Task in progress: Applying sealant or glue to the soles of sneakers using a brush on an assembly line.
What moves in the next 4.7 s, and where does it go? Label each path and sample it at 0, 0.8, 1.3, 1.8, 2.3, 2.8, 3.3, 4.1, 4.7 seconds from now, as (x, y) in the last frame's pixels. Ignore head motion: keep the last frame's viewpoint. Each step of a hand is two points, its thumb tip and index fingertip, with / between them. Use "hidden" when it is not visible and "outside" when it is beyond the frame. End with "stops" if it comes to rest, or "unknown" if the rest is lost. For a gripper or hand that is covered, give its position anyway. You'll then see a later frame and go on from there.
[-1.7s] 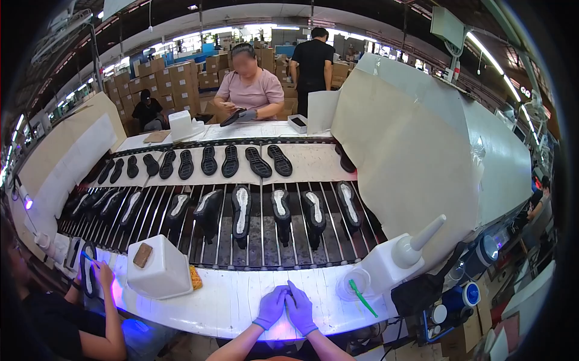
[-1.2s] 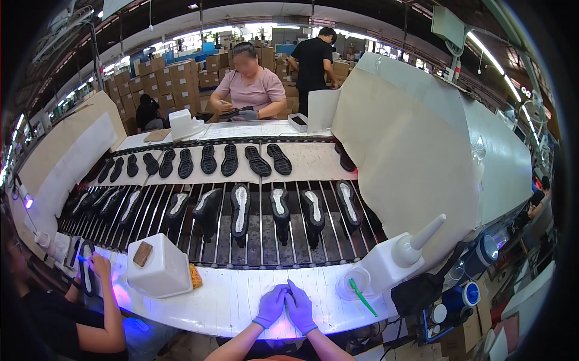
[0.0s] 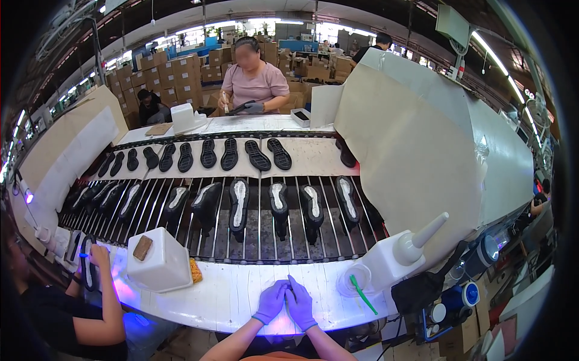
black sneaker with white underside: hidden (368, 210) (368, 210) (368, 210) (368, 210) (368, 210) (368, 202) (370, 211) (272, 307)
left hand: (285, 287)/(287, 282) (289, 289)/(282, 289) (291, 289)/(293, 291) (292, 293)/(293, 294) (290, 288)/(292, 287) (301, 253)/(339, 256) (238, 283)/(257, 283) (262, 295)/(266, 288) (297, 317)/(286, 302)
right hand: (288, 291)/(291, 276) (292, 292)/(289, 278) (336, 208)/(340, 200) (303, 239)/(320, 229) (303, 228)/(316, 221) (330, 198)/(342, 192) (367, 212)/(385, 202) (368, 217)/(380, 209) (366, 292)/(373, 281)

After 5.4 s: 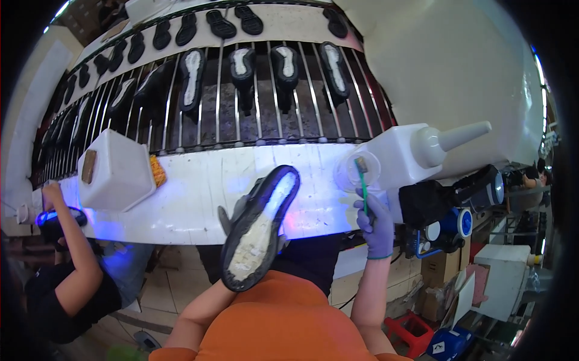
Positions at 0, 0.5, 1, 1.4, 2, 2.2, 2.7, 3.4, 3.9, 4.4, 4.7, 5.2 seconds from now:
black sneaker with white underside: (259, 227) (276, 230) (275, 231) (276, 231) (279, 231) (279, 230) (276, 230) (268, 238) (264, 242) (267, 222) (252, 214) (242, 206)
green toothbrush: (364, 188) (287, 258) (295, 249) (316, 200) (314, 199) (322, 185) (293, 256) (297, 274) (281, 264) (281, 233) (358, 175) (358, 176)
left hand: (256, 225)/(263, 201) (286, 233)/(258, 205) (292, 236)/(247, 213) (296, 235)/(253, 211) (297, 235)/(271, 209) (294, 233)/(282, 211) (289, 228)/(257, 206) (285, 236)/(250, 197) (277, 265)/(270, 196) (273, 259)/(288, 200) (265, 246)/(252, 166) (222, 196)/(232, 184)
right hand: (371, 196)/(359, 192) (301, 267)/(295, 251) (306, 261)/(304, 245) (324, 216)/(324, 207) (326, 216)/(325, 206) (331, 200)/(331, 192) (309, 266)/(304, 252) (318, 276)/(306, 265) (308, 270)/(301, 254) (310, 245)/(301, 229) (368, 193)/(373, 184) (365, 192)/(366, 186)

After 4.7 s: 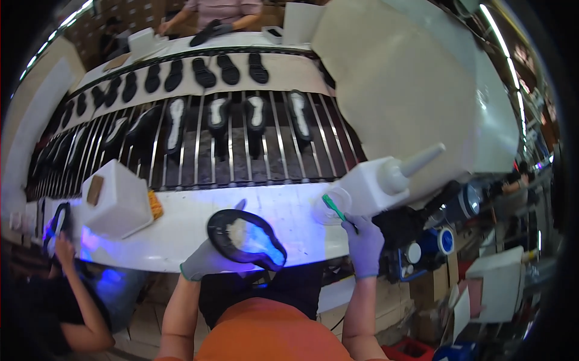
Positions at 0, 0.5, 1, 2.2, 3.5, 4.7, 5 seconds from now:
black sneaker with white underside: (246, 240) (236, 236) (252, 250) (269, 252) (262, 241) (265, 290) (259, 292)
green toothbrush: (337, 210) (339, 213) (316, 218) (287, 187) (296, 260) (287, 267) (288, 266)
left hand: (257, 270)/(245, 204) (218, 230)/(226, 220) (227, 225)/(250, 226) (274, 256)/(253, 214) (249, 221)/(252, 199) (293, 280)/(304, 269) (298, 292)/(302, 290)
right hand: (346, 224)/(349, 216) (346, 225)/(346, 221) (325, 231)/(319, 225) (305, 201)/(302, 190) (318, 255)/(308, 243) (307, 262)/(295, 253) (306, 258)/(293, 250)

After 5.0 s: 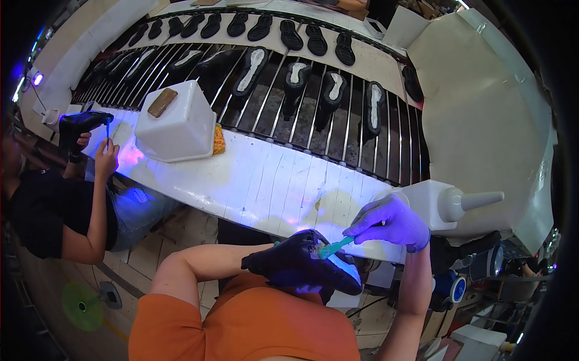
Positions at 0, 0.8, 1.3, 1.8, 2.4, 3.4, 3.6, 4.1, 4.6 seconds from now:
black sneaker with white underside: (303, 263) (307, 246) (315, 222) (304, 204) (353, 205) (396, 123) stops
green toothbrush: (338, 245) (343, 241) (344, 235) (390, 224) (392, 233) stops
left hand: (337, 275)/(339, 275) (336, 212)/(350, 225) (322, 181)/(333, 195) (285, 170)/(306, 183) (301, 183)/(324, 174) (265, 211)/(268, 189) (268, 210)/(269, 189) (302, 190)/(299, 160) (294, 179)/(301, 161)
right hand: (357, 244)/(349, 231) (362, 247)/(356, 231) (361, 244)/(358, 229) (387, 240)/(392, 236) (326, 246)/(346, 218) (381, 150)/(388, 149) (362, 142)/(375, 137) (311, 191)/(322, 172) (318, 194)/(324, 177)

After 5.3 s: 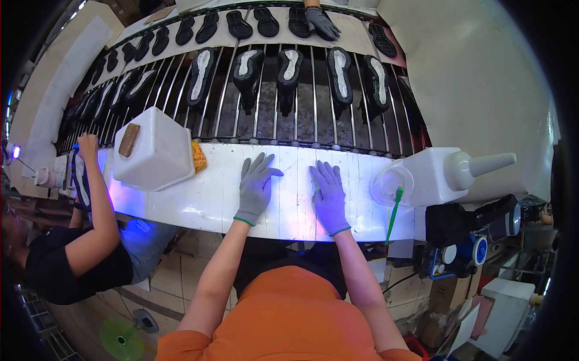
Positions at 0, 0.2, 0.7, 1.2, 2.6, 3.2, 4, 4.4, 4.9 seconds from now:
right hand: (321, 190)/(312, 168) (330, 185)/(328, 161) (335, 237)/(338, 233) (315, 226)/(317, 222) (315, 232)/(327, 228) (327, 233)/(328, 230) (314, 225)/(322, 219) (319, 215)/(324, 211) (317, 225)/(317, 220)

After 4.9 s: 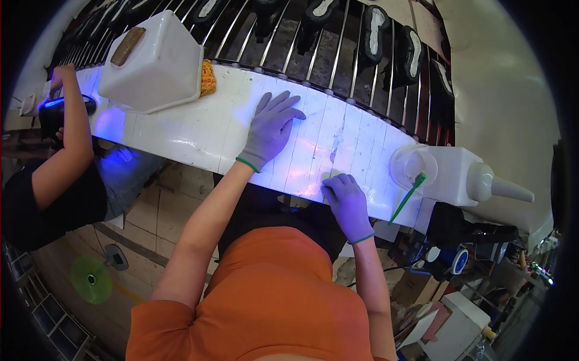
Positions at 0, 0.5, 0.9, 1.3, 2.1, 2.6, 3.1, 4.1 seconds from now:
right hand: (327, 190)/(328, 184) (327, 189)/(331, 184) (339, 200)/(342, 195) (386, 200)/(387, 198) (367, 175)/(368, 172) (369, 180)/(372, 179) (365, 173)/(368, 172) (364, 173)/(369, 172)

